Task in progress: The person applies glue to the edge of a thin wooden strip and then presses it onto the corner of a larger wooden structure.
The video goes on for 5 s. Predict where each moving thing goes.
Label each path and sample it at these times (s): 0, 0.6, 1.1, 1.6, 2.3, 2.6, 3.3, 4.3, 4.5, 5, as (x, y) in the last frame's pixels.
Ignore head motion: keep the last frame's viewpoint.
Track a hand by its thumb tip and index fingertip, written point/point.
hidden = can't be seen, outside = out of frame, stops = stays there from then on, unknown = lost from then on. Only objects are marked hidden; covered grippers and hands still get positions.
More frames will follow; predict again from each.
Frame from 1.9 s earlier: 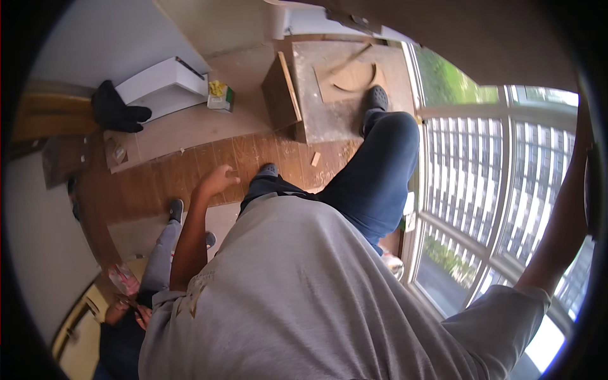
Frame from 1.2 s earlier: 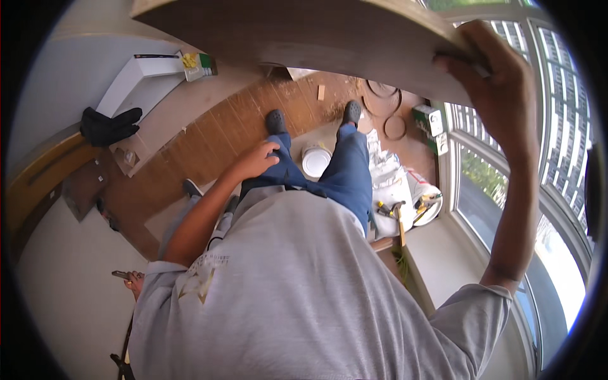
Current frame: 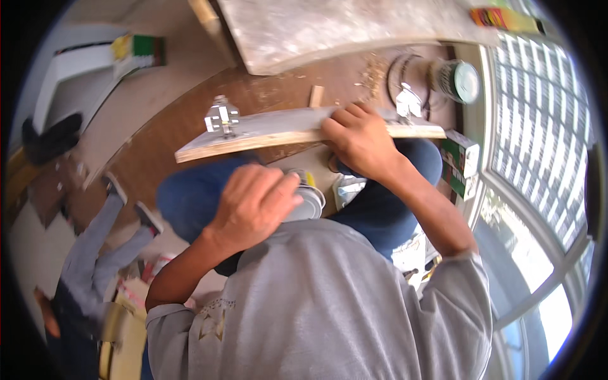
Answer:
brown plywood cabinet door with hinges: (304, 128) (314, 129) (351, 137) (397, 138) (402, 117) (390, 118) (351, 93) (333, 67) (339, 66) (340, 65)
left hand: (294, 201)/(295, 175) (304, 127)/(299, 113) (318, 209)/(307, 198) (310, 128)/(316, 114) (325, 122)/(324, 96) (335, 114)/(328, 94) (229, 146)/(215, 107) (276, 87)/(265, 69) (278, 85)/(268, 67) (276, 78)/(265, 72)
right hand: (332, 138)/(334, 133) (326, 127)/(331, 115) (402, 142)/(416, 140) (450, 165)/(457, 155) (461, 157)/(470, 150) (462, 161)/(473, 154) (401, 97)/(405, 87) (377, 71)/(379, 63) (379, 70)/(381, 63) (384, 70)/(388, 60)

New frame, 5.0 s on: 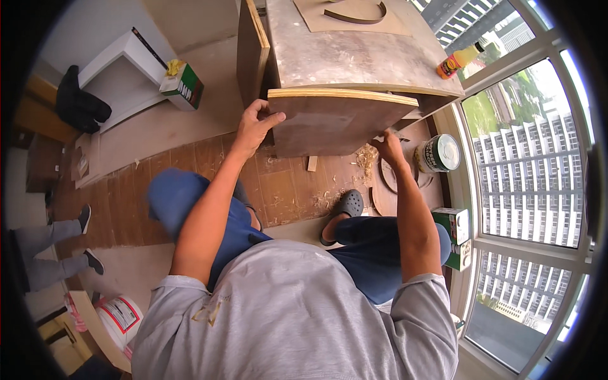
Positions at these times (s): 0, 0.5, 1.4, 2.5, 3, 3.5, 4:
left hand: (283, 113)/(275, 110) (275, 104)/(265, 101) (282, 103)/(271, 98) (305, 83)/(308, 64) (305, 92)/(308, 71) (302, 91)/(302, 65) (285, 96)/(274, 53)
right hand: (369, 135)/(372, 127) (374, 128)/(378, 117) (387, 113)/(390, 114) (379, 117)/(391, 118) (565, 256)/(579, 214) (446, 100)/(451, 85) (420, 94)/(428, 86)

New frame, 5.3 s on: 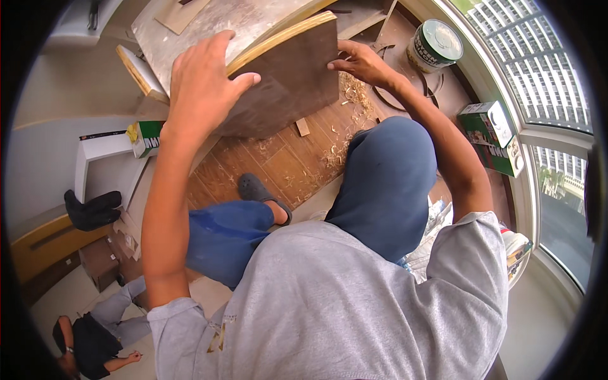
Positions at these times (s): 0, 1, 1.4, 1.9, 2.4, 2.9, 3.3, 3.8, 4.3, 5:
brown plywood cabinet door with hinges: (280, 84) (251, 79) (237, 77) (264, 78) (291, 80) (291, 95) (281, 91) (267, 100) (274, 90) (274, 90)
right hand: (328, 62)/(323, 51) (399, 112)/(371, 81) unknown

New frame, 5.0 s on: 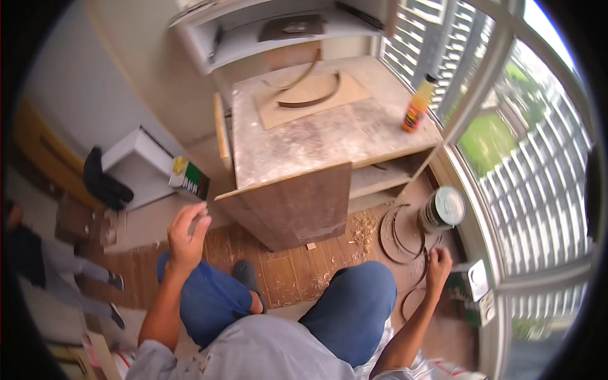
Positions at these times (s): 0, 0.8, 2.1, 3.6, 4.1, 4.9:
thin brown edge banding strip: hidden hidden (166, 165) (175, 152) (193, 165) (191, 142)
left hand: (198, 209)/(195, 196) (180, 187)/(172, 175) (156, 187)/(172, 186) (162, 173)/(174, 171) (177, 185)/(187, 187) (183, 166)/(191, 166)
right hand: (433, 240)/(434, 240) (228, 14)/(235, 13) (230, 216)/(220, 207) (325, 105)/(331, 105) (282, 154)/(287, 151) (365, 118)/(367, 126)

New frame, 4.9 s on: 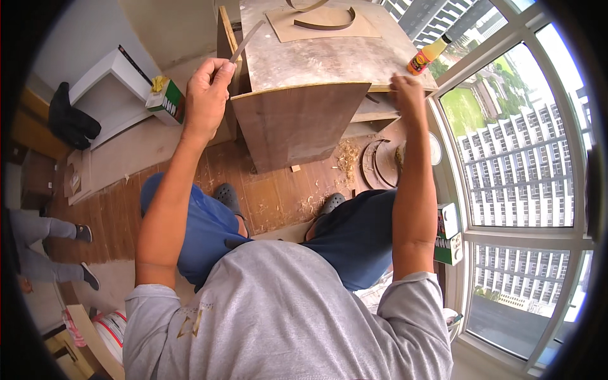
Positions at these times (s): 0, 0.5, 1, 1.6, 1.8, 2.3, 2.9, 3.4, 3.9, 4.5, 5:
thin brown edge banding strip: (246, 41) (240, 53) (300, 58) (288, 81) (289, 83) (289, 87) (289, 87) (287, 88) (285, 89) (284, 90) (293, 88)
left hand: (230, 62)/(235, 65) (240, 62)/(246, 64) (267, 64)/(269, 65) (252, 89)/(249, 89) (252, 92)/(250, 91) (251, 93)/(247, 93) (251, 93)/(249, 93) (249, 97)/(247, 94) (246, 95)/(244, 93) (245, 96)/(242, 94) (262, 91)/(264, 79)
right hand: (392, 69)/(389, 76) (393, 67)/(391, 79) (336, 56)/(332, 46) (329, 69)/(328, 67) (330, 71)/(329, 69) (330, 77)/(329, 74) (329, 79)/(328, 77) (328, 79)/(327, 77) (328, 79)/(326, 77) stops

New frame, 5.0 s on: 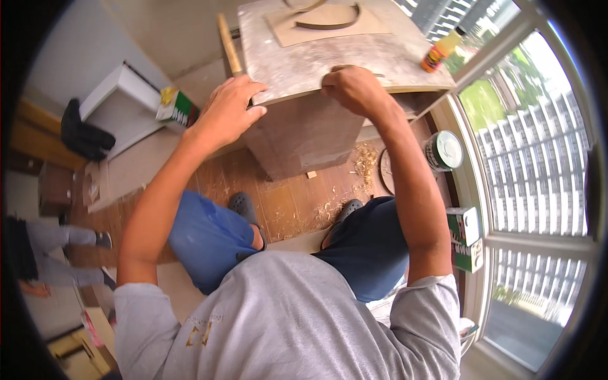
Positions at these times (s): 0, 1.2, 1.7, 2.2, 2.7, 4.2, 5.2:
thin brown edge banding strip: (296, 96) (318, 90) (319, 89) (318, 89) (321, 87) (308, 86) (311, 88)
left hand: (263, 102)/(265, 89) (312, 90)/(308, 90) (314, 90)/(309, 90) (313, 90)/(309, 90) (329, 87)/(324, 84) (258, 94)/(250, 100) (242, 101)/(238, 103)
right hand: (330, 85)/(330, 84) (374, 74)/(374, 75) (375, 76)/(375, 77) (373, 77)/(374, 77) (374, 75)/(373, 76) (380, 75)/(381, 80) (381, 72)/(384, 74)

